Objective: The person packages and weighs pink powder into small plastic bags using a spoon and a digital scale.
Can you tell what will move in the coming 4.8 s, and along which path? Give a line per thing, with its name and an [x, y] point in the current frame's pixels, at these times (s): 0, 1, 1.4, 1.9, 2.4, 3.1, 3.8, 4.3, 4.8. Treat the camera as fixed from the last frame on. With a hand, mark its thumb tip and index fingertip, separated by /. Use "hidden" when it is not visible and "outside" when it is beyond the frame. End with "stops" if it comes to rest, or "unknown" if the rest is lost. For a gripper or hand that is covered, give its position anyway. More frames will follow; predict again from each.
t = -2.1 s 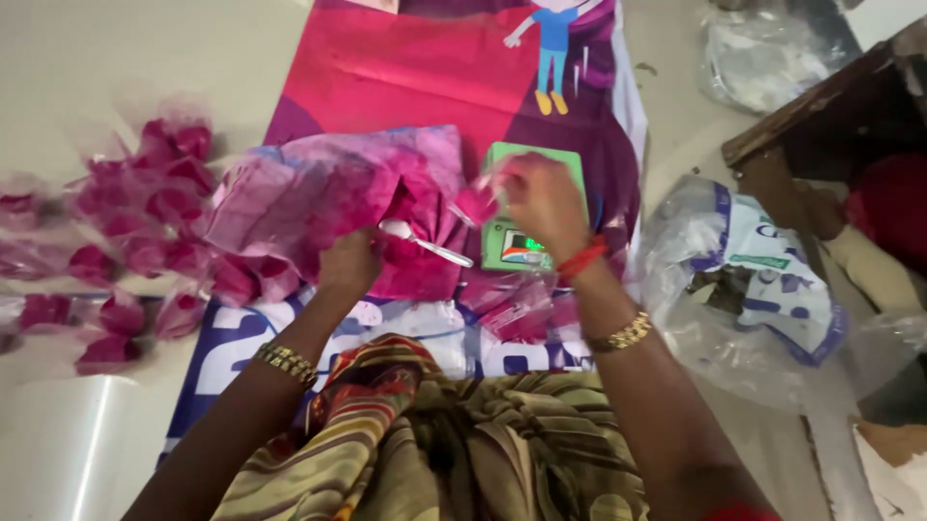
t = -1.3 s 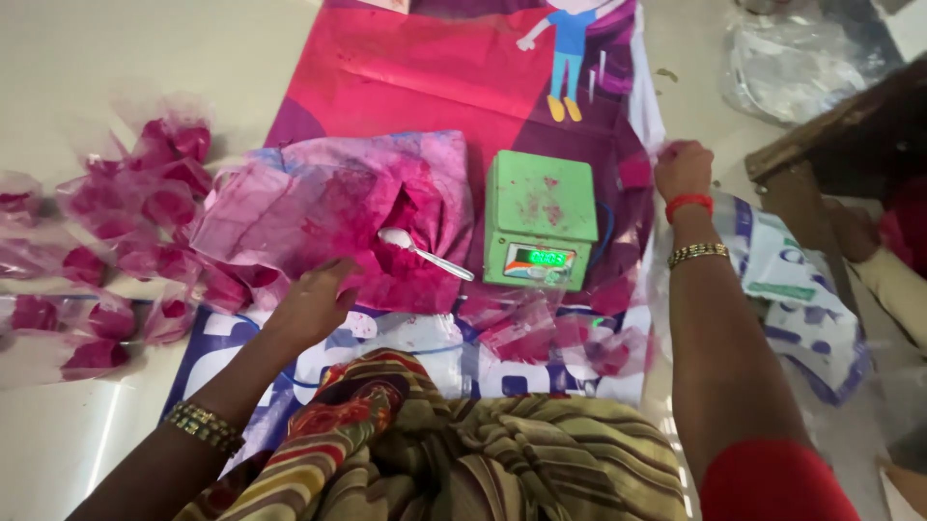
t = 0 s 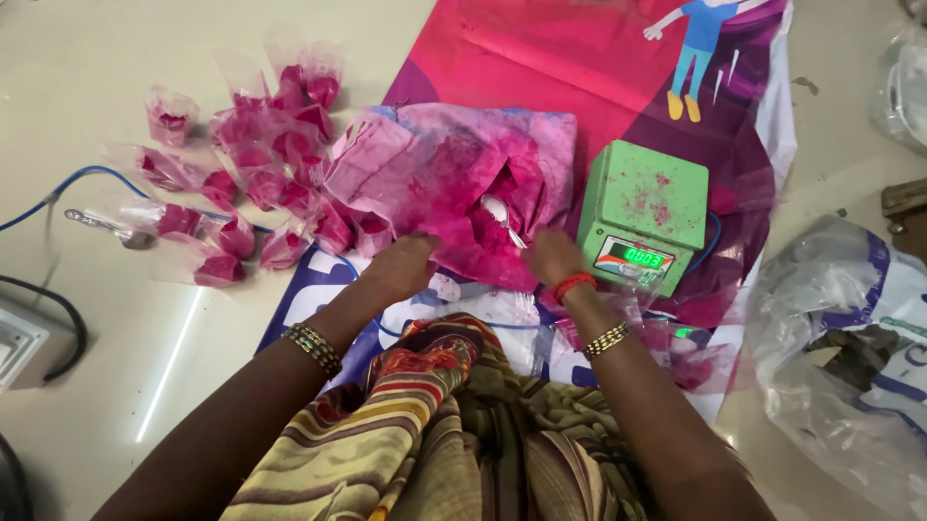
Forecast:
metal spoon: [510, 229] hidden hidden hidden [554, 163] [494, 185] [514, 227] [502, 218] [490, 218]
left hand: [434, 265]/[439, 242] [414, 280]/[420, 257] [410, 288]/[419, 266] [434, 278]/[442, 251] [432, 285]/[443, 260] [435, 287]/[445, 267] [375, 155]/[352, 124] [402, 99]/[387, 87] [407, 84]/[389, 79]
right hand: [530, 248]/[539, 242] [498, 191]/[506, 182] [487, 201]/[493, 198] [526, 154]/[526, 156] [555, 151]/[562, 157] [528, 201]/[503, 186] [533, 241]/[522, 222] [526, 256]/[515, 226] [506, 259]/[487, 224]

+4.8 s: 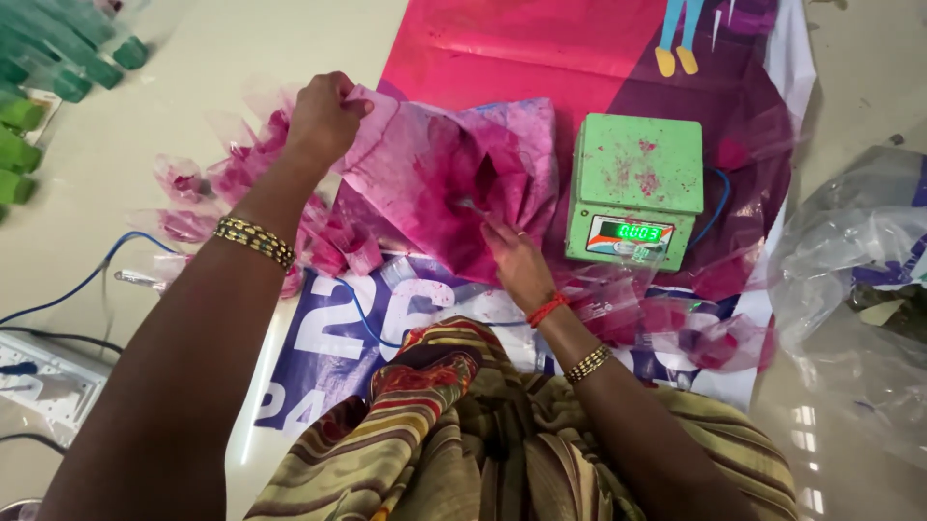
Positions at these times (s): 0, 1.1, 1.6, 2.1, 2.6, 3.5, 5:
metal spoon: [484, 216] [500, 232] [518, 198] [542, 188] [543, 197] [541, 184] [543, 190]
pink-stained cloth bag of powder: [449, 177] [437, 187] [417, 185] [406, 182] stops
left hand: [369, 103]/[353, 102] [315, 168]/[297, 116] [465, 253]/[479, 236] [482, 219]/[480, 207] [487, 279]/[488, 251] [469, 222]/[467, 219] [480, 240]/[478, 232]
right hand: [506, 254]/[481, 222] [540, 240]/[519, 220] [561, 226]/[537, 205] [584, 209]/[570, 193] [578, 216]/[565, 198] [584, 219]/[568, 197] [595, 212]/[573, 188]

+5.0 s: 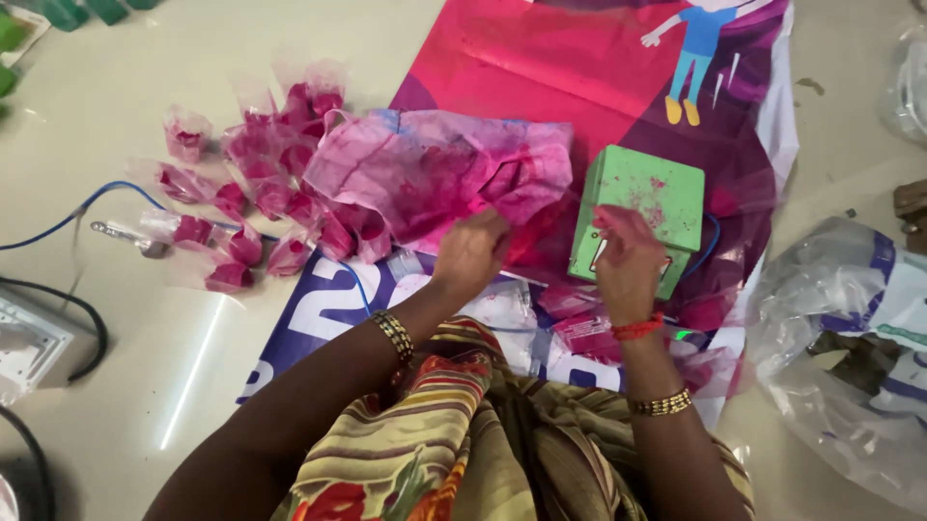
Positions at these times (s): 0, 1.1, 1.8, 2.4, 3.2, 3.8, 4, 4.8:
metal spoon: [577, 203] [534, 189] [517, 203] [554, 215] [521, 231] [546, 231] [512, 237] [489, 249]
pink-stained cloth bag of powder: [443, 174] [441, 188] [444, 188] [439, 190] [429, 187] [438, 190] [452, 192] [464, 185]
left hand: [504, 241]/[503, 234] [485, 259]/[483, 253] [482, 261]/[489, 254] [488, 247]/[492, 241] [515, 293]/[529, 265] [411, 216]/[409, 200] [366, 161]/[360, 111] [387, 97]/[377, 96]
right hand: [620, 229]/[605, 204] [569, 206]/[546, 188] [544, 209]/[524, 199] [602, 244]/[585, 226] [552, 257]/[534, 236] [566, 270]/[555, 240] [537, 272]/[522, 245] [513, 275]/[493, 253]

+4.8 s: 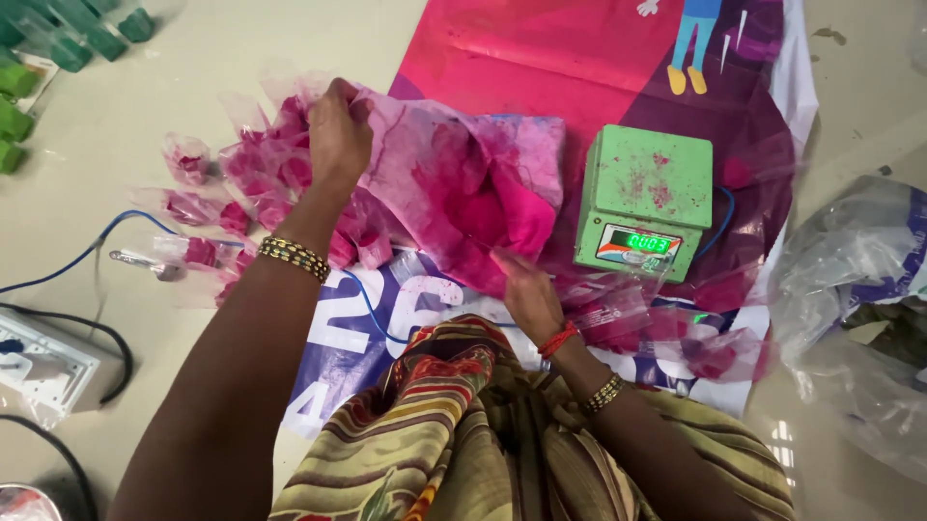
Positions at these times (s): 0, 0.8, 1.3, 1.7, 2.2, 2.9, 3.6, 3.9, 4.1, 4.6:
metal spoon: [487, 247] [484, 236] [509, 221] [530, 230] [516, 207] [528, 218] [480, 237] [472, 243] [466, 254] [503, 211]
left hand: [365, 103]/[355, 103] [351, 119]/[336, 113] [345, 120]/[338, 111] [364, 98]/[354, 92] [382, 86]/[381, 79] [376, 88]/[375, 81] [333, 157]/[340, 141] [418, 220]/[454, 194] [430, 233]/[433, 231] [433, 222]/[432, 220]
right hand: [514, 272]/[491, 251] [502, 265]/[487, 240] [532, 252]/[518, 226] [547, 233]/[535, 228] [544, 243]/[526, 213] [543, 234]/[535, 211] [517, 245]/[504, 235] [506, 256]/[492, 242] [502, 268]/[486, 250] [526, 223]/[520, 213]

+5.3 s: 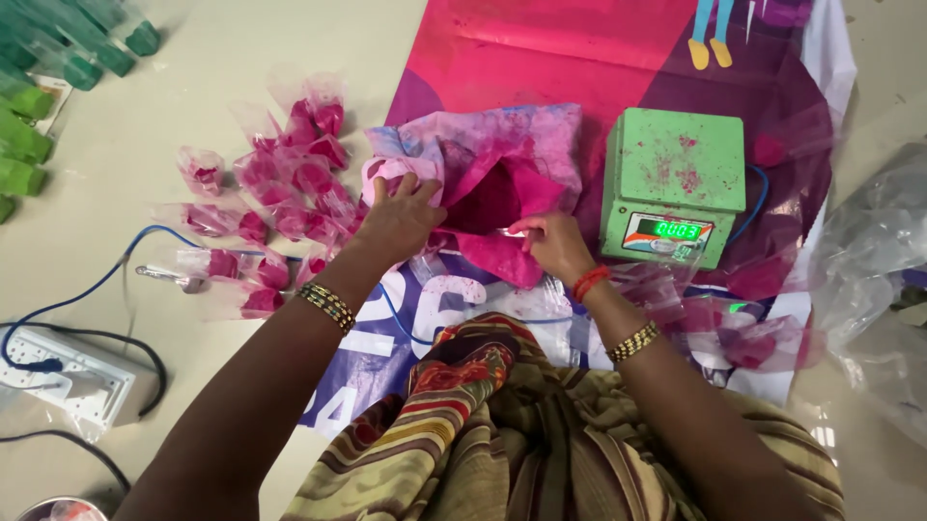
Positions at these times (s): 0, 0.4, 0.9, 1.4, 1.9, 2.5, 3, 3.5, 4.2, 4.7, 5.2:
metal spoon: [500, 233] [487, 265] [514, 236] [557, 233] [533, 230] [539, 228] [545, 223] stops
small empty clear plastic bag: hidden hidden hidden hidden hidden hidden [550, 294] [537, 269] [528, 293] [532, 282] [545, 280]
left hand: [431, 224]/[437, 216] [437, 244]/[445, 232] [444, 238]/[440, 236] [440, 235]/[445, 230] [441, 238]/[449, 233] [473, 268]/[464, 249] [539, 422]/[542, 405] [503, 296]/[487, 267] [534, 279]/[527, 262] [533, 272]/[525, 271] [530, 264]/[534, 262]
right hand: [534, 239]/[511, 230] [506, 265]/[485, 261] [525, 253]/[516, 235] [590, 256]/[571, 235] [574, 234]/[563, 218] [565, 246]/[556, 228] [548, 332]/[551, 319] [558, 293]/[553, 288] [555, 280]/[554, 236] [556, 275]/[558, 253] [559, 271]/[556, 239]

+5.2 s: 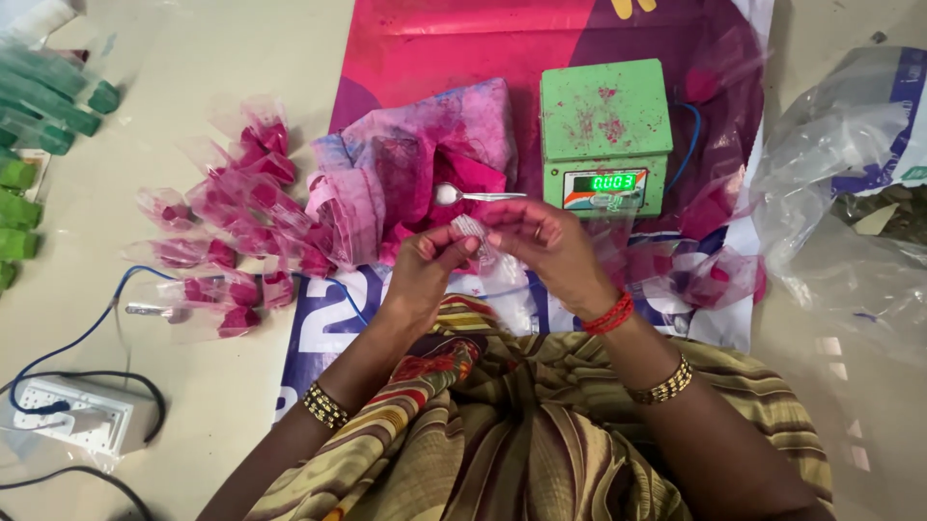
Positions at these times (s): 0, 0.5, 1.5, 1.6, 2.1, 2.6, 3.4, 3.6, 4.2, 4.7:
metal spoon: [479, 195] [479, 195] [479, 195] [479, 195] [479, 195] [479, 195] [479, 195] [479, 195] [490, 210] [492, 170]
small empty clear plastic bag: [488, 253] [487, 252] [490, 256] [483, 260] [470, 290] [478, 279] [457, 296] [443, 293] [424, 282] [423, 281]
left hand: [475, 242]/[480, 239] [477, 245]/[462, 245] [468, 236]/[475, 237] [471, 237]/[478, 238] [485, 269]/[488, 268] [475, 303]/[466, 238] [470, 319]/[451, 260] [472, 308]/[442, 256] [447, 307]/[410, 266] [446, 307]/[409, 266]
right hand: [493, 242]/[486, 212] [486, 252]/[480, 209] [475, 290]/[463, 258] [473, 295]/[457, 270] [481, 323]/[498, 331] [475, 295]/[456, 288] [458, 320]/[448, 274] [445, 315]/[424, 266] [525, 216]/[520, 199] [521, 174]/[506, 161]

